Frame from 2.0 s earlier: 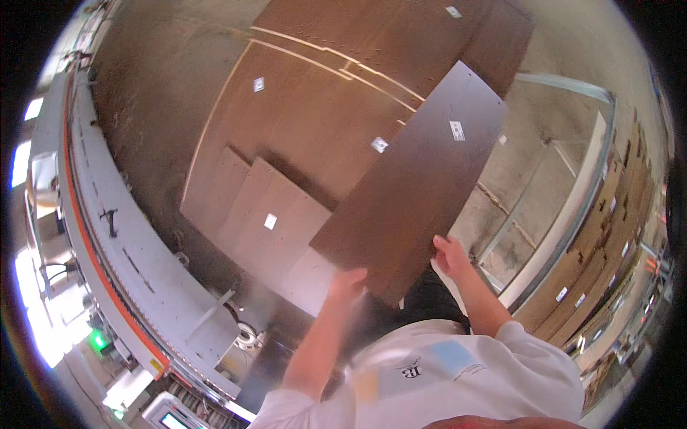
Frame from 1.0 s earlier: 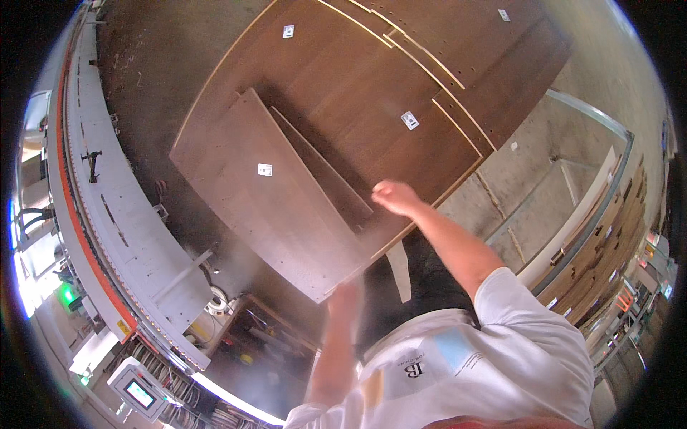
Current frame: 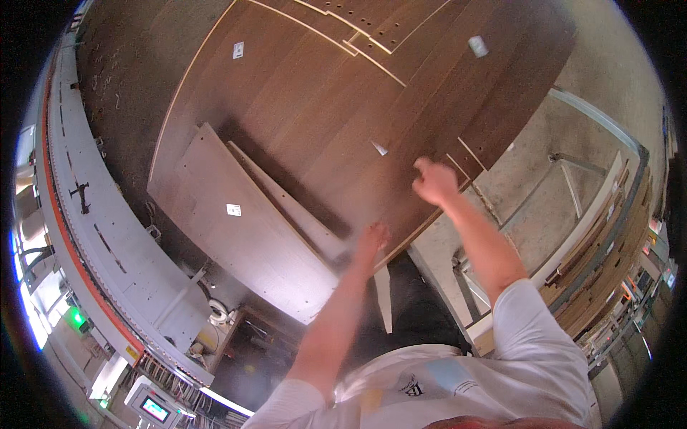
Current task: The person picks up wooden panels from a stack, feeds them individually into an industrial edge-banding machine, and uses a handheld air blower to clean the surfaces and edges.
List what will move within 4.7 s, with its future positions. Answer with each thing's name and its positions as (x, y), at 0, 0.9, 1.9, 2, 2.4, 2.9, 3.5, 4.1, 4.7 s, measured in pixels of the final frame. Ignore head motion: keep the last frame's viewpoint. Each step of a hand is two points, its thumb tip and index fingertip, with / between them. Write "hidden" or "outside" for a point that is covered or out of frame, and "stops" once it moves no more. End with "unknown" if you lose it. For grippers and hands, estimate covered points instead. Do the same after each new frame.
brown wooden panel with drilled holes: (440, 113) (334, 259) (206, 160) stops
left hand: (380, 226)/(385, 228) (330, 342)/(324, 324) (336, 290)/(342, 288) (336, 267)/(342, 265) (364, 142)/(355, 133) (321, 17)/(320, 20) (318, 28)/(318, 30) (301, 7)/(296, 5) (307, 11)/(305, 12)
right hand: (420, 180)/(420, 167) (384, 260)/(389, 246) (414, 219)/(414, 216) (441, 208)/(442, 205) (449, 130)/(463, 122) (441, 124)/(460, 112) (443, 128)/(462, 117) stops

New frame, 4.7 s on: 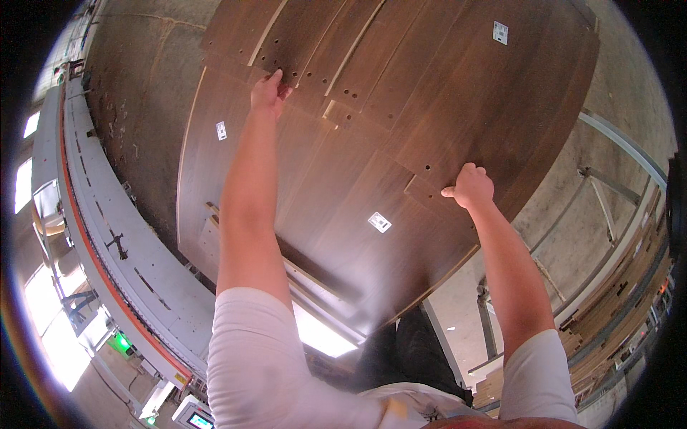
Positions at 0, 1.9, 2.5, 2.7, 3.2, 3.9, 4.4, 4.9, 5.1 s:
narrow brown wooden strip: (295, 32) (336, 38) (411, 18) (422, 29) (415, 116) (396, 137) (449, 168) (451, 176) (438, 171)
narrow brown wooden strip: hidden (366, 52) (446, 36) (456, 47) (459, 138) (480, 170) (498, 176) (466, 85) (451, 90)
narrow brown wooden strip: hidden hidden (488, 40) (495, 49) (501, 142) (512, 152) (525, 157) (490, 148) (482, 151)
pair of narrow brown wooden strips: hidden hidden (470, 14) (481, 24) (481, 134) (430, 147) (430, 147) (452, 170) (460, 179)
left hand: (279, 70)/(280, 70) (349, 78)/(307, 67) (423, 123)/(384, 101) (441, 145)/(405, 123) (413, 254)/(386, 230) (392, 239)/(378, 228) (432, 261)/(417, 240) (436, 256)/(420, 232) (432, 252)/(416, 234)
right hand: (447, 193)/(469, 175) (443, 191)/(465, 173) (471, 146)/(492, 148) (474, 146)/(505, 146) (447, 260)/(458, 243) (478, 254)/(478, 248) (480, 262)/(480, 256) (450, 267)/(460, 247) (450, 255)/(465, 236)

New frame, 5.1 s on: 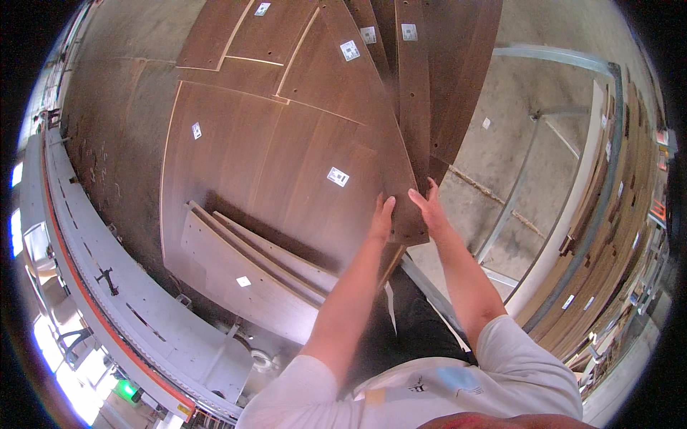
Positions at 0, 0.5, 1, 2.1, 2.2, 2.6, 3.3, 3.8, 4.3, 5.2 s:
narrow brown wooden strip: (381, 120) (355, 184) (351, 243) (298, 411) (294, 417) (284, 426) (287, 422) (288, 420) (285, 420) (292, 423)
narrow brown wooden strip: (376, 54) (358, 118) (328, 286) outside outside hidden hidden hidden hidden hidden
narrow brown wooden strip: (415, 97) (399, 149) (311, 259) (291, 428) outside hidden hidden hidden hidden hidden
pair of narrow brown wooden strips: (403, 124) (426, 139) (309, 261) (291, 424) hidden hidden hidden hidden hidden hidden
left hand: (397, 199)/(382, 195) (390, 289)/(374, 263) (366, 384)/(323, 364) outside outside outside outside outside outside outside
right hand: (411, 189)/(425, 178) (420, 189)/(408, 187) (379, 262)/(332, 259) (260, 426)/(264, 422) outside/(262, 427) outside outside/(260, 428) outside stops

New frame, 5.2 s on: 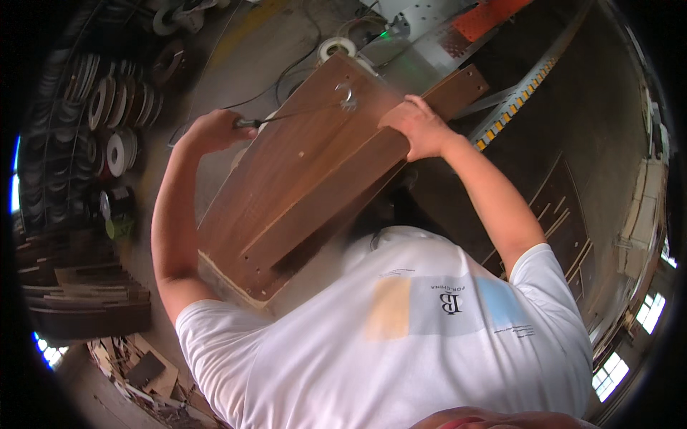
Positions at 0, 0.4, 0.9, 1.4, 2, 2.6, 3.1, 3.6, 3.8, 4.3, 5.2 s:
narrow brown wooden strip: (349, 177) (345, 178) (330, 168) (332, 158) (331, 161) (351, 156) (351, 156) (354, 157) (352, 159) (360, 150) (387, 73)
narrow brown wooden strip: hidden hidden hidden hidden hidden hidden hidden hidden hidden (410, 142) (397, 147)
air blow gun with long metal nozzle: (268, 119) (207, 227) (214, 347) (332, 296) (213, 310) (294, 7) outside outside stops
left hand: (254, 136)/(231, 132) (199, 239)/(180, 233) (219, 354)/(209, 361) (329, 301)/(317, 305) (206, 327)/(195, 327) (292, 32)/(283, 25) outside (363, 184)/(351, 137) (359, 197)/(342, 149) (365, 181)/(361, 145) (404, 78)/(404, 73)
right hand: (408, 151)/(384, 126) (411, 146)/(386, 121) (410, 139)/(382, 115) (381, 140)/(370, 111) (370, 138)/(364, 122) (461, 160)/(464, 138) (475, 214)/(477, 204) (465, 107)/(450, 109) (462, 98)/(439, 99) (473, 107)/(452, 107) (465, 114)/(449, 110)

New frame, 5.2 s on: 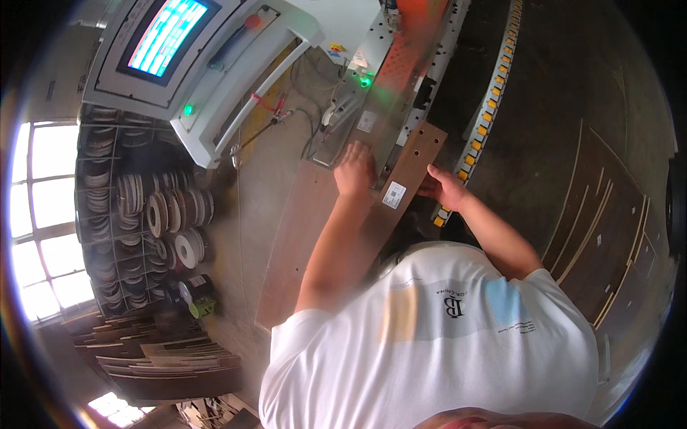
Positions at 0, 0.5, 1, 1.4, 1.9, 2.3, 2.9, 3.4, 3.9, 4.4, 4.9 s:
narrow brown wooden strip: (357, 152) (389, 87) (370, 126) (381, 122) (382, 100) hidden hidden hidden hidden hidden hidden
narrow brown wooden strip: (378, 223) (378, 221) (374, 227) (379, 224) (372, 232) (337, 217) (350, 192) (351, 182) (351, 167) (355, 159) (356, 161)
left hand: (368, 155)/(367, 149) (388, 109)/(387, 99) (364, 180)/(363, 162) (375, 152)/(374, 137) (378, 256)/(367, 234) (349, 232)/(340, 217) (366, 167)/(363, 157) (366, 156)/(364, 144) (365, 161)/(361, 150) (369, 148)/(368, 138) (368, 152)/(365, 142)

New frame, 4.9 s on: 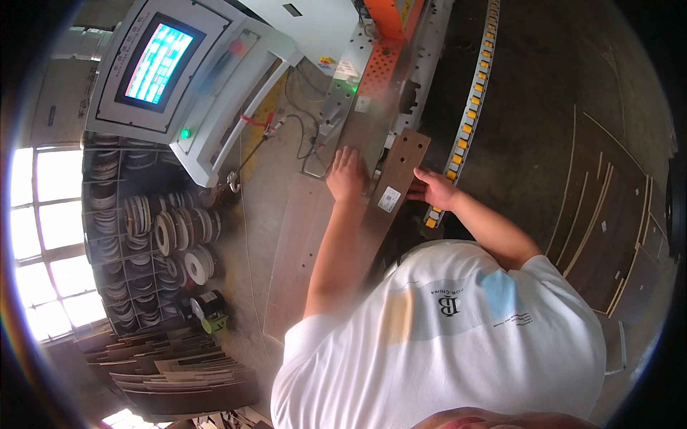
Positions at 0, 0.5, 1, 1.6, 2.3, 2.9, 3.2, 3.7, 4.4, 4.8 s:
narrow brown wooden strip: (346, 172) (359, 129) (353, 150) (364, 122) hidden hidden hidden hidden hidden hidden
narrow brown wooden strip: (374, 228) (377, 229) (372, 238) (374, 231) (344, 217) (343, 199) (344, 191) (344, 179) (344, 161) (348, 151)
left hand: (357, 162)/(354, 152) (366, 134)/(364, 121) (346, 197)/(348, 181) (381, 223)/(369, 202) (347, 239)/(338, 224) (356, 179)/(351, 167) (357, 169)/(353, 157) (356, 166)/(352, 156) (355, 166)/(350, 153) (359, 157)/(353, 142)

